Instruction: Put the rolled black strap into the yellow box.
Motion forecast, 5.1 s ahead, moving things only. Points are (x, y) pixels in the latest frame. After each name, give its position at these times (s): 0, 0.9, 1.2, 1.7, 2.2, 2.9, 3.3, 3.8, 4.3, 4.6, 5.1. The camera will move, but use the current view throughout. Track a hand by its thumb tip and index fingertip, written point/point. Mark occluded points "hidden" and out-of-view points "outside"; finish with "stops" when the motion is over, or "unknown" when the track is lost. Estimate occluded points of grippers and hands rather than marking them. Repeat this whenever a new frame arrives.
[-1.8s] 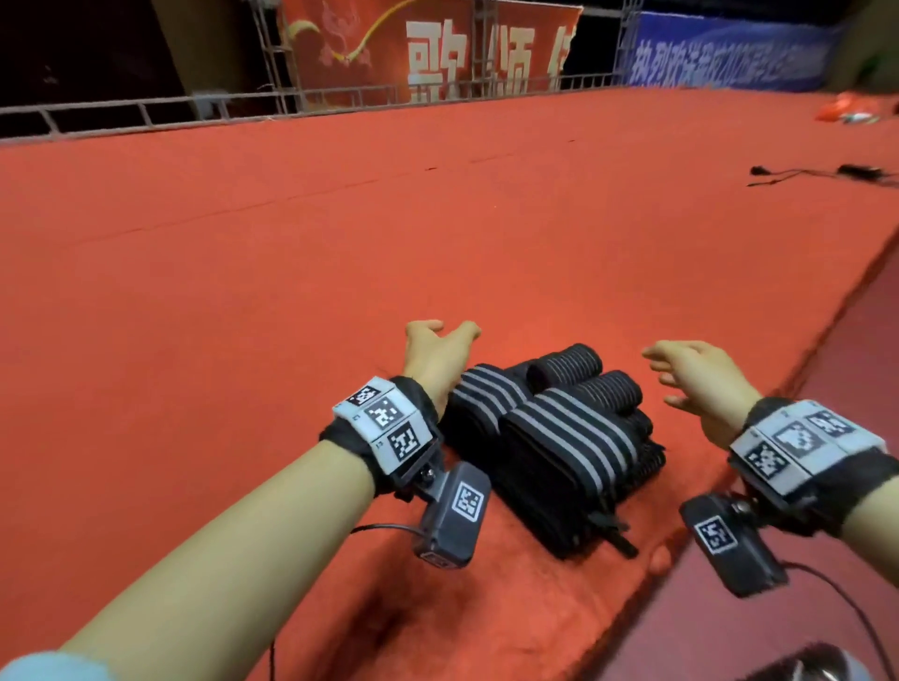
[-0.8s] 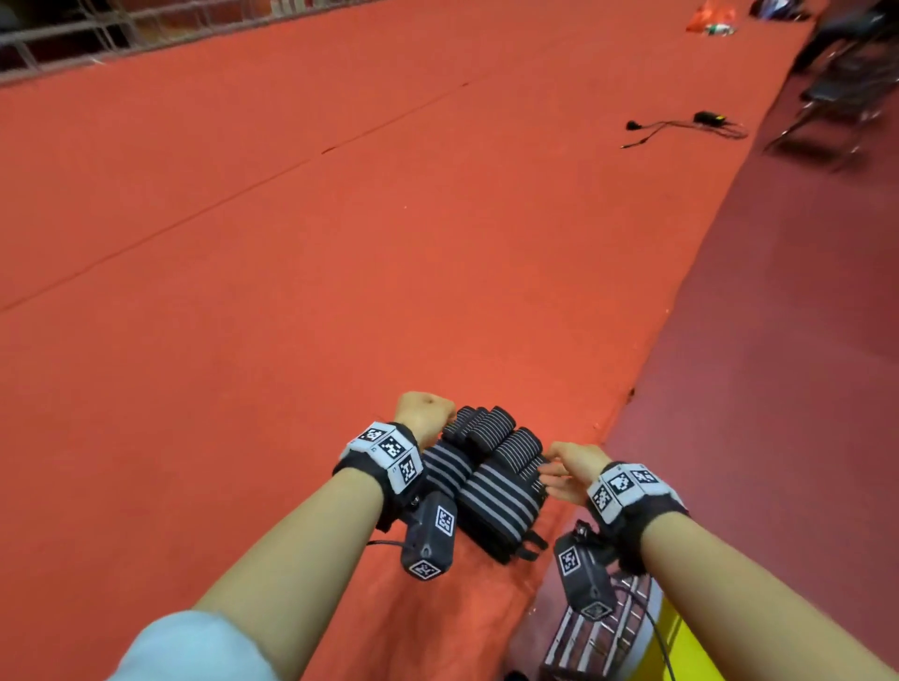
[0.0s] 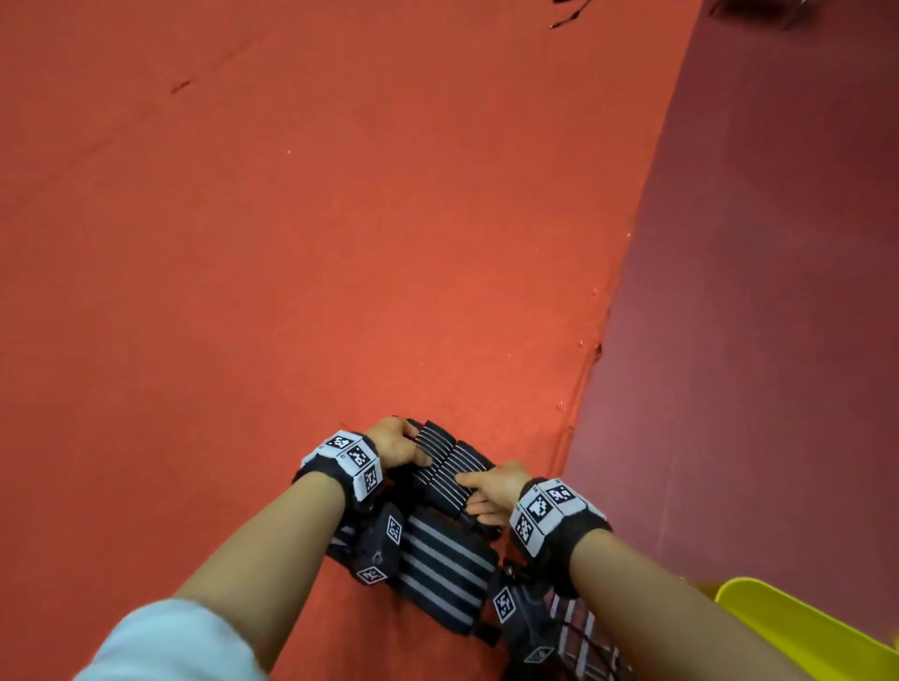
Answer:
pair of rolled black pinstriped straps: (447, 465) (784, 605) outside outside outside outside stops
pair of rolled black pinstriped straps: hidden hidden (483, 502) (483, 502) (483, 502) (483, 502) (483, 502) (483, 502) (473, 492) (473, 490) (522, 474)
left hand: (430, 467)/(421, 451) (762, 618)/(763, 607) outside outside outside/(778, 661) outside (571, 462)/(585, 490) unknown
right hand: (453, 474)/(468, 490) (832, 626)/(824, 619) outside outside outside outside (635, 492)/(635, 510) (502, 499)/(510, 510) (471, 486)/(490, 501) (480, 484)/(494, 493) (556, 479)/(552, 484)

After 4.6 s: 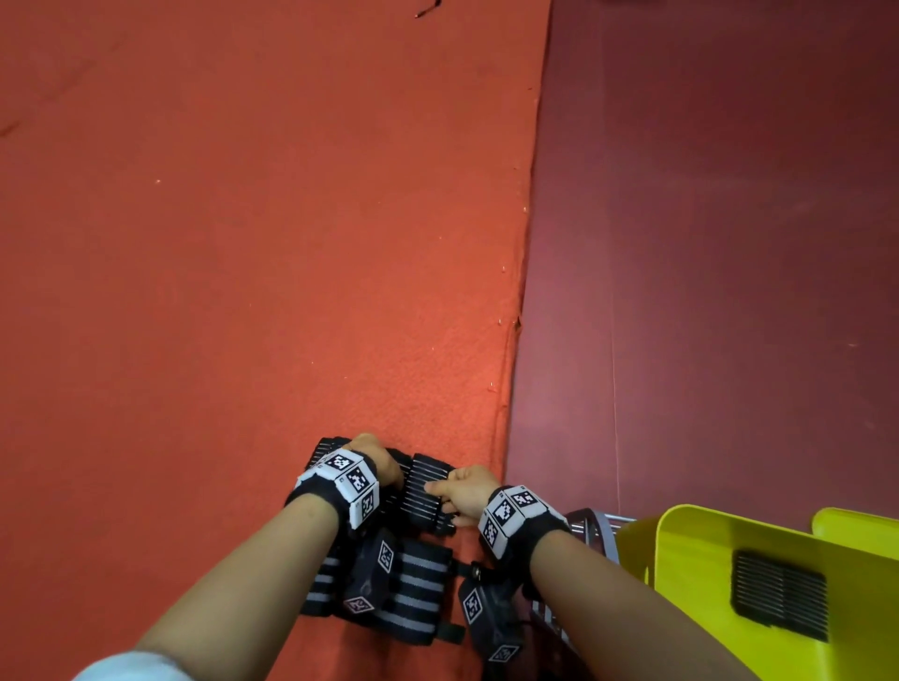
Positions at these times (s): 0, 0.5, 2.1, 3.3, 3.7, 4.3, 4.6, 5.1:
pair of rolled black pinstriped straps: (419, 491) (456, 463) (782, 676) (802, 672) stops
pair of rolled black pinstriped straps: hidden hidden (411, 488) (411, 488) (411, 488) (426, 496) (429, 499) (458, 469)
left hand: (401, 483)/(378, 475) (459, 464)/(430, 459) (788, 668)/(715, 627) (779, 596)/(800, 609) (529, 468)/(548, 486) (395, 462)/(388, 463) (415, 472)/(404, 470) (452, 465)/(430, 459)
right hand: (423, 484)/(437, 489) (486, 460)/(484, 466) (840, 666)/(828, 671) (835, 599)/(833, 604) (585, 483)/(584, 494) (455, 496)/(467, 502) (441, 493)/(450, 497) (474, 463)/(476, 469)

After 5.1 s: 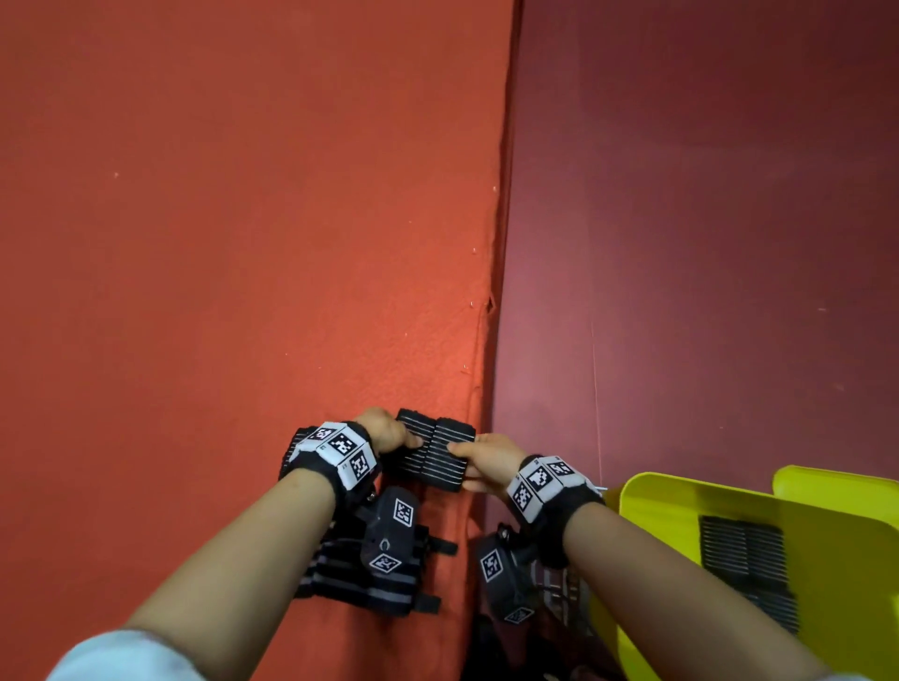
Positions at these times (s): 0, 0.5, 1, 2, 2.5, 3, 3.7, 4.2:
pair of rolled black pinstriped straps: (433, 449) (642, 490) (714, 568) (681, 538) (702, 533) (712, 538) (736, 544) (736, 544)
left hand: (425, 446)/(405, 442) (656, 499)/(646, 494) (728, 556)/(686, 549) (685, 539)/(666, 530) (697, 529)/(668, 515) (693, 529)/(657, 514) (585, 427)/(608, 449) (269, 426)/(269, 426)
right hand: (447, 443)/(448, 448) (695, 495)/(682, 492) (751, 568)/(759, 579) (718, 545)/(729, 540) (738, 537)/(738, 535) (761, 544)/(765, 538) (639, 427)/(636, 439) (369, 439)/(370, 444)

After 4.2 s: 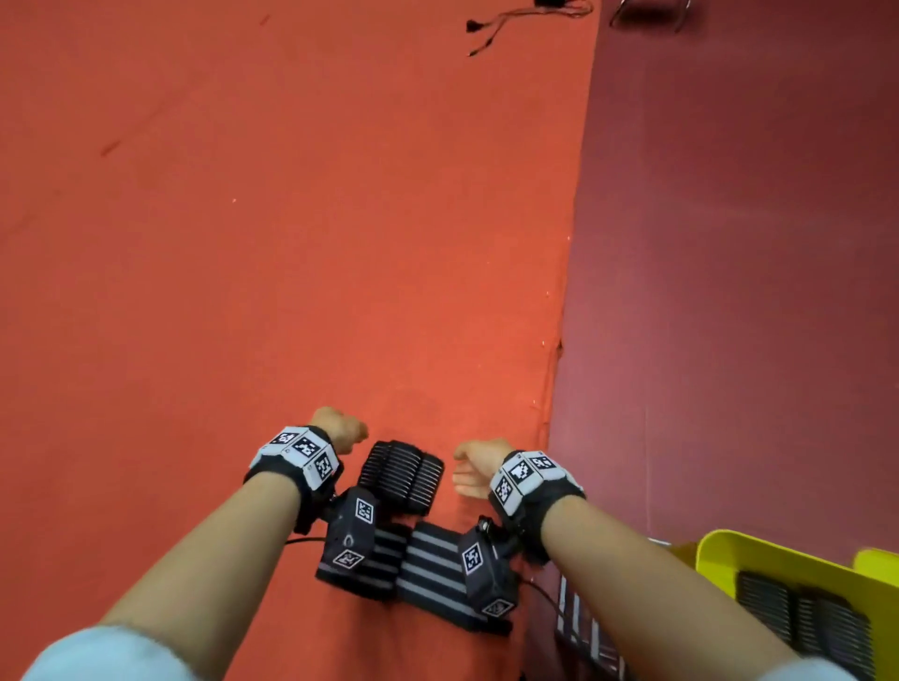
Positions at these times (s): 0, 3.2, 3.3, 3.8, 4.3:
pair of rolled black pinstriped straps: (400, 477) outside outside outside outside
left hand: (362, 435)/(362, 435) (753, 678)/(730, 661) unknown
right hand: (452, 458)/(453, 463) (793, 677)/outside outside outside outside

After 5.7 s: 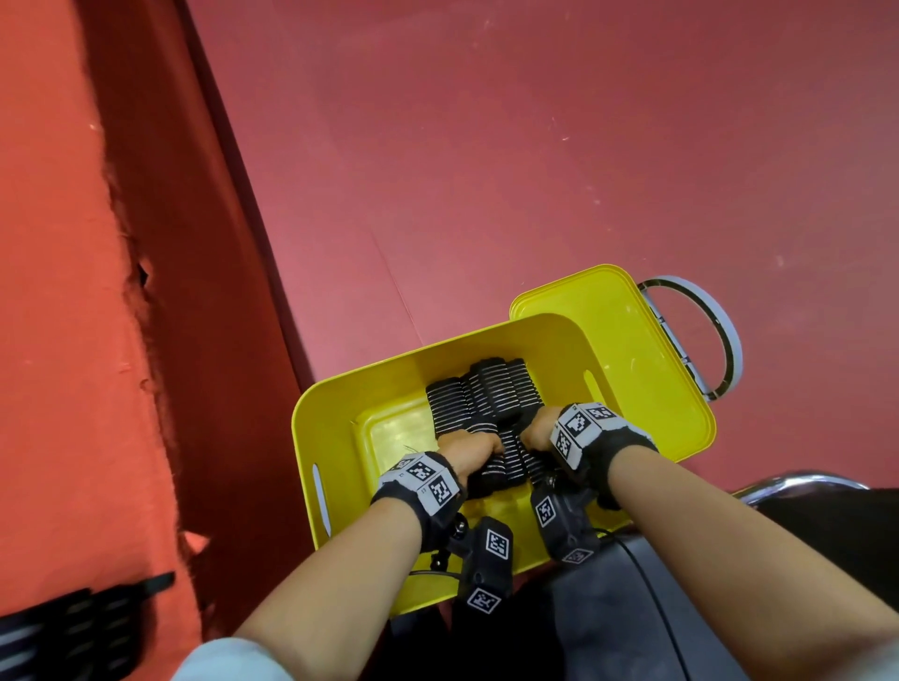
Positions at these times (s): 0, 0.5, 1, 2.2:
pair of rolled black pinstriped straps: (497, 455) (497, 454) (477, 457) (477, 457)
left hand: (507, 451)/(487, 450) (504, 459)/(486, 453) (448, 429)/(418, 447) (439, 424)/(398, 414)

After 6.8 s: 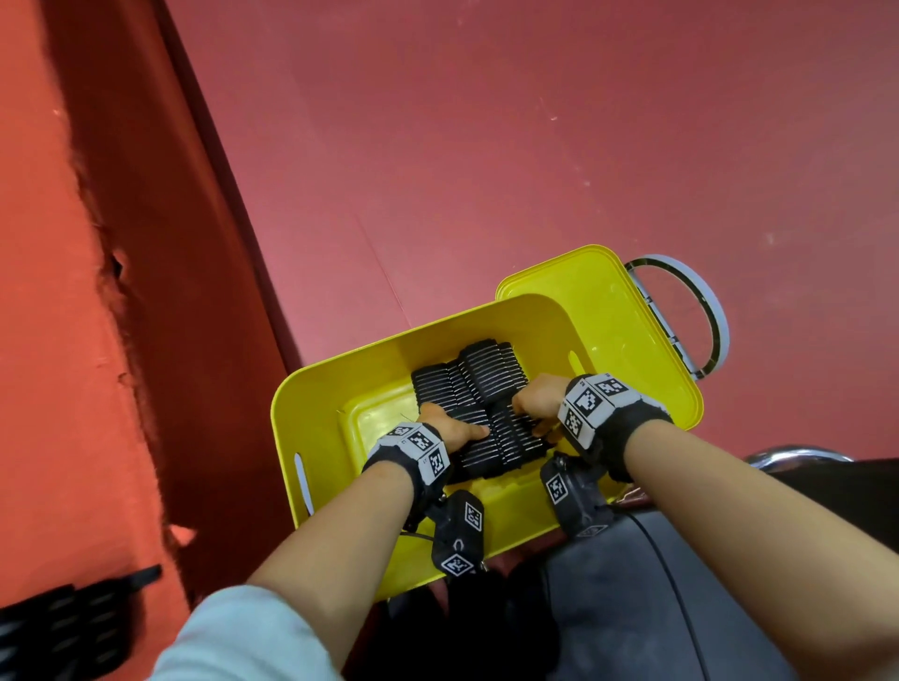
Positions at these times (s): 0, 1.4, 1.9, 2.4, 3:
pair of rolled black pinstriped straps: (485, 442) (367, 501) (367, 501) (367, 501) hidden
folded black strap bundle with wide grey stripes: (59, 635) (25, 645) (36, 639) (39, 659) (122, 523)
left hand: (495, 430)/(454, 420) outside outside outside/(10, 666) outside/(103, 533)
right hand: (515, 407)/(515, 405) outside/(96, 569) outside/(36, 640) outside/(64, 644) (1, 566)/(127, 511)

